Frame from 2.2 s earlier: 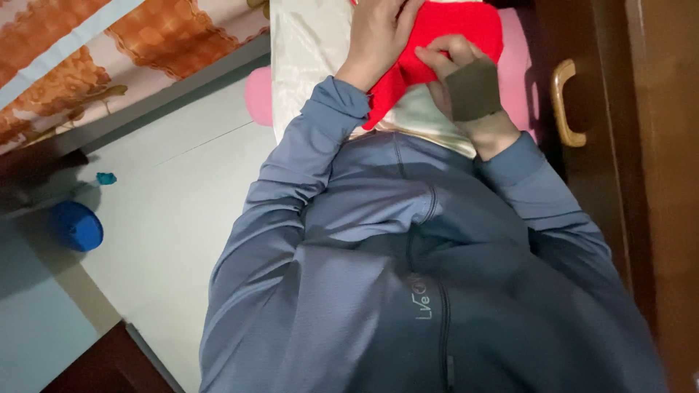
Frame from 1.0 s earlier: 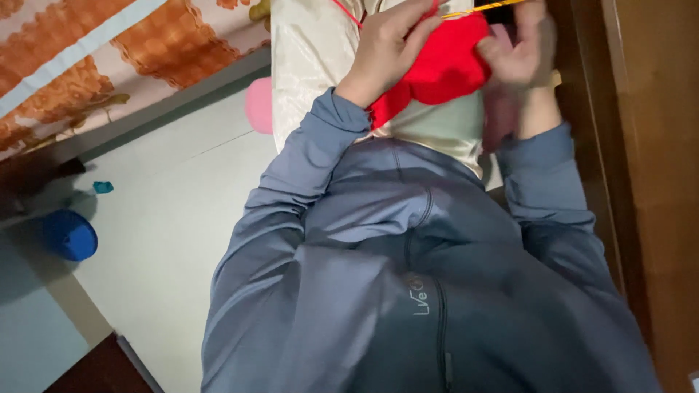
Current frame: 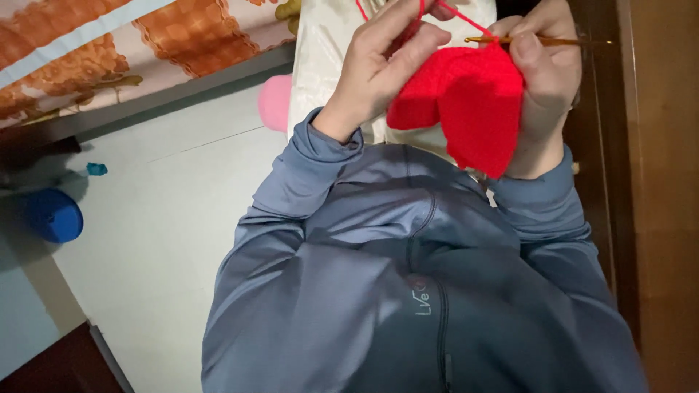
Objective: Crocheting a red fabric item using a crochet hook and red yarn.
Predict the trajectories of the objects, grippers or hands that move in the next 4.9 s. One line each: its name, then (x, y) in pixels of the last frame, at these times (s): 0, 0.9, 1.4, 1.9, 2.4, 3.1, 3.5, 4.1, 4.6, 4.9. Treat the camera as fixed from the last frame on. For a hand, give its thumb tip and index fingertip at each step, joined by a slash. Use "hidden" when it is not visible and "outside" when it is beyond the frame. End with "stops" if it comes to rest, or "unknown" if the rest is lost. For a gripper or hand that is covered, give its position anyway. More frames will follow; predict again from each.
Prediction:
red crocheted piece with its yarn: (464, 100) (457, 109) (452, 111) (453, 114) (456, 116) (457, 115) (446, 97) (443, 98) (456, 100) (468, 109)
gold crochet hook: (535, 42) (563, 47) (556, 55) (565, 50) (568, 53) (565, 61) (522, 123) (570, 87) (541, 60) (520, 33)
left hand: (436, 45)/(445, 3) (440, 59)/outside (435, 58)/outside (434, 61)/(431, 5) (435, 62)/outside (433, 63)/outside (454, 63)/outside (443, 45)/outside (451, 44)/(465, 4) (474, 37)/(439, 56)
right hand: (519, 38)/(516, 39) (520, 47)/(525, 38) (503, 68)/(513, 51) (517, 58)/(505, 47) (521, 55)/(517, 47) (517, 59)/(514, 52) (481, 62)/(475, 57) (527, 75)/(515, 66) (507, 49)/(501, 37) (520, 30)/(503, 10)

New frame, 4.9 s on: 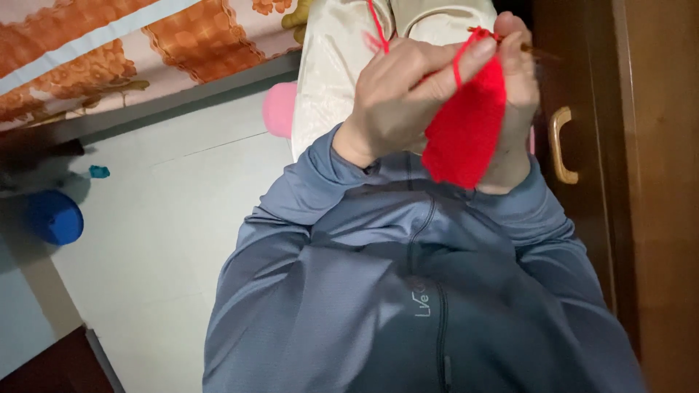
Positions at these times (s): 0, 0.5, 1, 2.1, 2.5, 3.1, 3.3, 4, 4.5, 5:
red crocheted piece with its yarn: (467, 118) (446, 114) (432, 119) (452, 107) (452, 111) (454, 106) (455, 106) (438, 112) (456, 108) (459, 104)
gold crochet hook: (518, 46) (531, 72) (564, 67) (540, 66) (542, 41) (570, 53) (577, 65) (544, 113) (551, 68) (533, 47)
left hand: (473, 49)/(439, 66) (458, 70)/outside (443, 75)/(463, 11) (455, 62)/(471, 10) (435, 63)/outside (439, 56)/(449, 1) (438, 55)/(451, 3) (445, 54)/(454, 1) (447, 56)/(462, 16) (458, 56)/(461, 28)
right hand: (518, 42)/(501, 23) (491, 65)/(481, 55) (507, 53)/(497, 58) (491, 57)/(478, 49) (513, 42)/(497, 45) (520, 50)/(509, 49) (519, 52)/(502, 50) (508, 78)/(501, 80) (521, 62)/(512, 54) (517, 42)/(508, 22)

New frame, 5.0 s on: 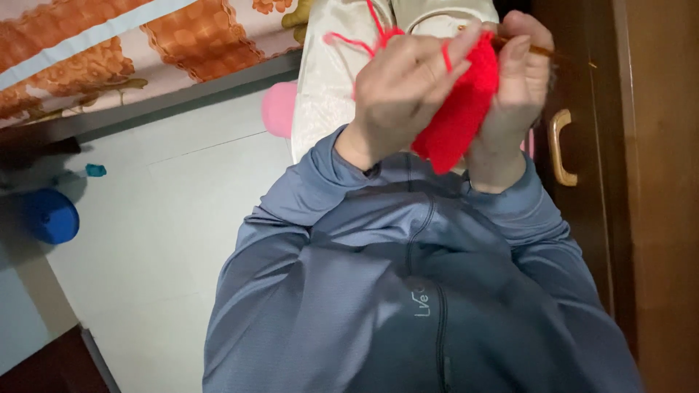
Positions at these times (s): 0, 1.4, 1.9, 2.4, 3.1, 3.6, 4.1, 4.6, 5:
red crocheted piece with its yarn: (461, 107) (439, 120) (421, 131) (447, 116) (456, 108) (458, 106) (460, 102) (435, 121) (443, 105)
gold crochet hook: (535, 50) (552, 76) (566, 63) (523, 71) (556, 44) (574, 49) (580, 72) (514, 108) (565, 94)
left hand: (460, 58)/(464, 30) (454, 74)/outside (444, 81)/(464, 7) (463, 71)/(467, 1) (438, 57)/outside (437, 53)/outside (435, 57)/outside (453, 62)/(469, 4) (434, 50)/(450, 14)
right hand: (519, 45)/(510, 25) (503, 67)/(494, 55) (520, 60)/(505, 63) (483, 68)/(468, 55) (526, 45)/(509, 45) (527, 47)/(512, 46) (514, 55)/(498, 53) (492, 76)/(493, 79) (526, 82)/(513, 74)

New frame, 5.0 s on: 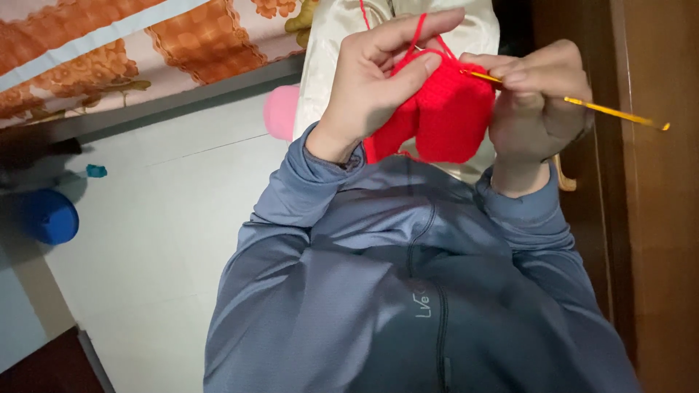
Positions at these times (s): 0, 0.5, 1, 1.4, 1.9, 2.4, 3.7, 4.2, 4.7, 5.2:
red crocheted piece with its yarn: (446, 109) (459, 98) (459, 111) (443, 109) (430, 123) (450, 111) (449, 118) (435, 121) (439, 104) (455, 112)
gold crochet hook: (566, 99) (546, 84) (526, 49) (552, 82) (563, 92) (535, 90) (556, 84) (566, 91) (542, 60) (546, 63)
left hand: (436, 55)/(453, 20) (450, 58)/(462, 32) (455, 60)/(454, 6) (453, 70)/outside (438, 88)/(472, 30) (458, 81)/(475, 8) (454, 88)/outside (437, 90)/(455, 1) (441, 79)/outside (436, 72)/(438, 6)
right hand: (527, 87)/(514, 80) (506, 61)/(499, 50) (525, 44)/(502, 40) (507, 75)/(495, 63) (512, 81)/(508, 86) (498, 83)/(489, 76) (520, 79)/(506, 75) (522, 82)/(507, 85) (520, 65)/(505, 65) (520, 58)/(506, 58)

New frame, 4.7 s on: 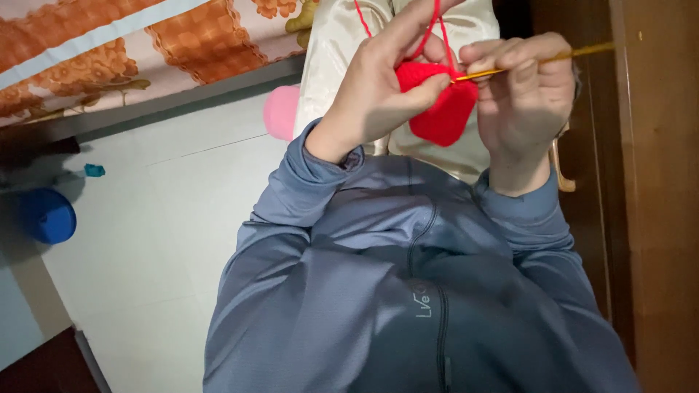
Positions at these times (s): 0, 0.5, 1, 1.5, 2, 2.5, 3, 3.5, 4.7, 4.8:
red crocheted piece with its yarn: (440, 104) (457, 112) (451, 112) (454, 95) (445, 116) (445, 98) (457, 100) (462, 104) (438, 109) (436, 115)
gold crochet hook: (544, 60) (548, 62) (571, 59) (552, 100) (531, 106) (561, 103) (544, 83) (517, 48) (555, 69) (563, 69)
left hand: (443, 79)/outside (438, 72)/(440, 5) (438, 70)/(442, 0) (433, 64)/outside (462, 58)/outside (441, 51)/(440, 5) (450, 63)/outside (459, 50)/outside (458, 68)/outside (455, 71)/outside
right hand: (522, 64)/(507, 64) (522, 57)/(508, 58) (530, 59)/(515, 60) (516, 79)/(488, 67) (505, 85)/(503, 81) (532, 89)/(513, 80) (517, 69)/(508, 54) (527, 46)/(524, 23) (520, 64)/(506, 49) (527, 65)/(510, 50)

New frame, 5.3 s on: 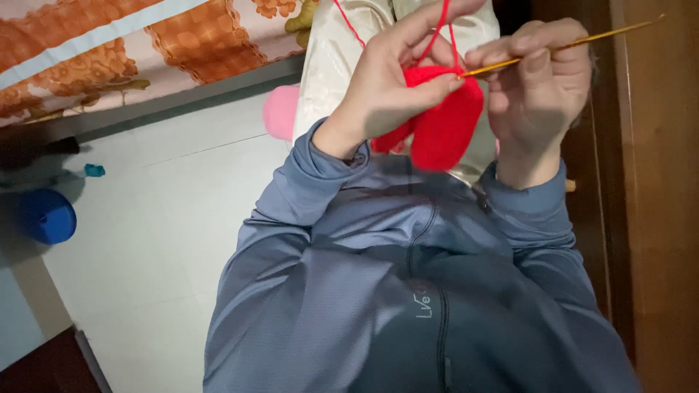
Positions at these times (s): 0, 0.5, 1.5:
red crocheted piece with its yarn: (440, 116) (454, 109) (455, 108)
gold crochet hook: (561, 47) (539, 58) (575, 74)
left hand: (462, 79)/(468, 3) (449, 74)/outside (444, 63)/outside
right hand: (531, 50)/(520, 49) (517, 56)/(500, 50) (532, 66)/(509, 61)

